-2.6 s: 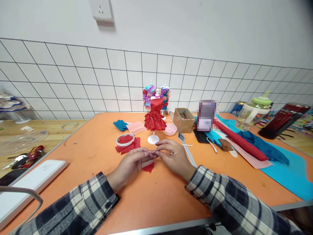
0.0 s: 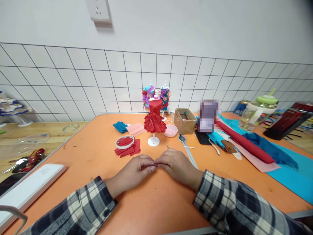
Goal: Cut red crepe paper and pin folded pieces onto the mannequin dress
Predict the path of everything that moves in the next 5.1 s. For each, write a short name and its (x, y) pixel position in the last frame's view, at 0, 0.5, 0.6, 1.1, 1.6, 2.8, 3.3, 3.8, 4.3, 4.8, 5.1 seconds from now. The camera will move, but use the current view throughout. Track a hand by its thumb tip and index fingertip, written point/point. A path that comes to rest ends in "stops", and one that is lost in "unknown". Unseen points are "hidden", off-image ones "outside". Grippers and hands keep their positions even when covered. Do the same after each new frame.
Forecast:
white tape ring: (125, 142) (125, 142) (125, 142) (125, 142) (125, 142) (125, 142) (125, 142) (124, 139) (130, 141) (136, 145) (139, 147)
stack of red crepe paper pieces: (128, 148) (128, 148) (128, 148) (128, 148) (128, 148) (128, 148) (128, 148) (130, 145) (140, 147) (136, 148) (140, 154)
small red crepe paper square: hidden hidden hidden hidden hidden hidden hidden hidden hidden (149, 148) (154, 153)
left hand: (155, 168)/(159, 170) (172, 179)/(170, 170) (176, 177)/(173, 168) (176, 177)/(172, 171) (174, 178)/(170, 174) (169, 166)/(167, 163) (122, 156)/(124, 145) (125, 146)/(128, 143) (132, 149)/(134, 147) (135, 147)/(134, 145) (135, 157)/(142, 154)
right hand: (157, 165)/(154, 166) (185, 154)/(186, 149) (181, 155)/(183, 150) (178, 157)/(179, 153) (174, 155)/(171, 155) (173, 153)/(170, 152) (167, 156)/(164, 153) (139, 157)/(140, 155) (149, 144)/(148, 144) (149, 150)/(151, 150) (150, 146)/(153, 153)

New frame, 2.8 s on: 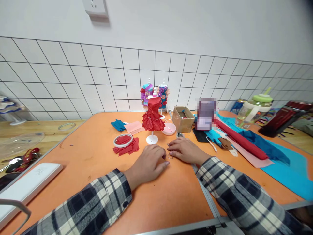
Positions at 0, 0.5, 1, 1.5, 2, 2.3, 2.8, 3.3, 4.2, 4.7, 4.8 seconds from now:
white tape ring: (123, 140) (123, 140) (122, 138) (129, 140) (134, 143) (137, 145) (130, 142) (121, 140) (123, 138) (124, 139) (127, 140)
stack of red crepe paper pieces: (126, 146) (126, 146) (127, 144) (138, 146) (135, 146) (138, 152) (134, 147) (123, 141) (127, 144) (128, 145) (130, 146)
small red crepe paper square: hidden hidden hidden hidden (147, 146) (152, 151) (151, 150) (149, 156) (165, 149) stops
left hand: (168, 163)/(165, 161) (120, 155)/(122, 143) (123, 144)/(126, 141) (130, 148)/(133, 146) (133, 145)/(132, 143) (133, 155)/(141, 152) (129, 150)/(137, 147) (137, 157)/(144, 156) (123, 149)/(127, 139) (124, 147)/(126, 147) (123, 150)/(128, 148)
right hand: (171, 151)/(168, 150) (165, 154)/(162, 151) (138, 156)/(139, 153) (148, 142)/(146, 142) (148, 148)/(149, 148) (148, 144)/(152, 151) (151, 151)/(151, 152) (154, 166)/(153, 163) (137, 151)/(140, 151) (138, 150)/(137, 147) (139, 150)/(138, 150)

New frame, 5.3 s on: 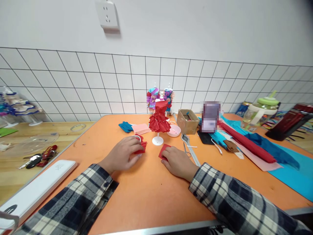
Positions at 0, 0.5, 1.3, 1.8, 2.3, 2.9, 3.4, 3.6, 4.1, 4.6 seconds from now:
small red crepe paper square: (164, 152) (159, 155) (160, 156) (159, 157) (158, 159) (159, 161) stops
left hand: (141, 154)/(145, 152) (158, 166)/(158, 169) (159, 163)/(159, 166) (159, 163)/(159, 166) (159, 162)/(159, 165) (159, 163)/(159, 165) (158, 162)/(158, 165) (158, 162)/(159, 164) (159, 162)/(161, 162) (159, 161)/(159, 164)

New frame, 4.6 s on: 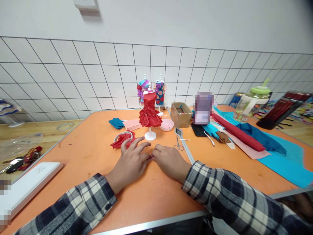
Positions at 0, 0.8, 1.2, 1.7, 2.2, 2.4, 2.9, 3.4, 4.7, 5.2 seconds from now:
small red crepe paper square: (151, 157) (146, 154) (147, 152) (148, 151) (152, 150) (151, 150) (152, 152) (150, 151) (150, 152) (152, 154)
left hand: (150, 157)/(151, 160) (145, 153)/(147, 156) (145, 154)/(146, 155) (145, 153)/(146, 155) (149, 153)/(151, 155) (148, 153)/(150, 155) (148, 154)/(152, 156) (147, 150)/(149, 152) (148, 152)/(149, 154) (148, 153)/(149, 157)
right hand: (153, 157)/(154, 158) (182, 146)/(182, 147) (182, 141)/(180, 142) (173, 140)/(171, 139) (150, 152)/(153, 152) (149, 153)/(152, 153) (150, 153)/(152, 154) (150, 153)/(151, 154) (149, 152)/(152, 156) (153, 157)/(153, 157)

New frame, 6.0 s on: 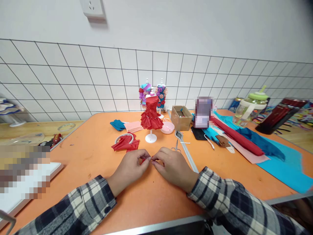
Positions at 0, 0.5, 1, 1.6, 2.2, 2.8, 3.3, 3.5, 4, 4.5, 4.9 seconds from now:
left hand: (148, 159)/(149, 162) (152, 154)/(151, 157) (154, 160)/(153, 167) (153, 160)/(152, 157) (156, 167)/(157, 163) (152, 161)/(153, 163) (154, 159)/(150, 156) (153, 158)/(150, 153) (153, 157)/(152, 154) (150, 154)/(150, 151) (153, 156)/(150, 149)
right hand: (154, 162)/(154, 161) (151, 156)/(156, 157) (154, 159)/(155, 157) (154, 157)/(156, 156) (154, 159)/(158, 158) (154, 158)/(156, 153) (150, 161)/(153, 156) (154, 154)/(156, 154) (153, 160)/(153, 156) (153, 162)/(156, 158) (153, 157)/(153, 157)

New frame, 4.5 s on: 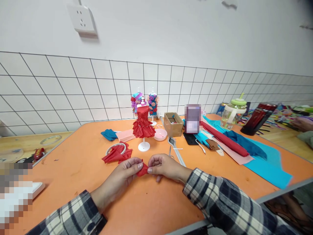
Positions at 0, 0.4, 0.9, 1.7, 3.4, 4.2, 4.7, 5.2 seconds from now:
small red crepe paper square: (143, 170) (145, 170) (144, 169) (145, 169) (147, 133) (147, 131) stops
left hand: (143, 164)/(143, 161) (146, 166)/(143, 158) (148, 170)/(142, 159) (148, 174)/(144, 158) (148, 144)/(148, 145) stops
right hand: (146, 173)/(149, 168) (146, 167)/(146, 167) (144, 169)/(146, 165) (147, 163)/(147, 162) (146, 132)/(153, 126) (148, 130)/(151, 130) stops

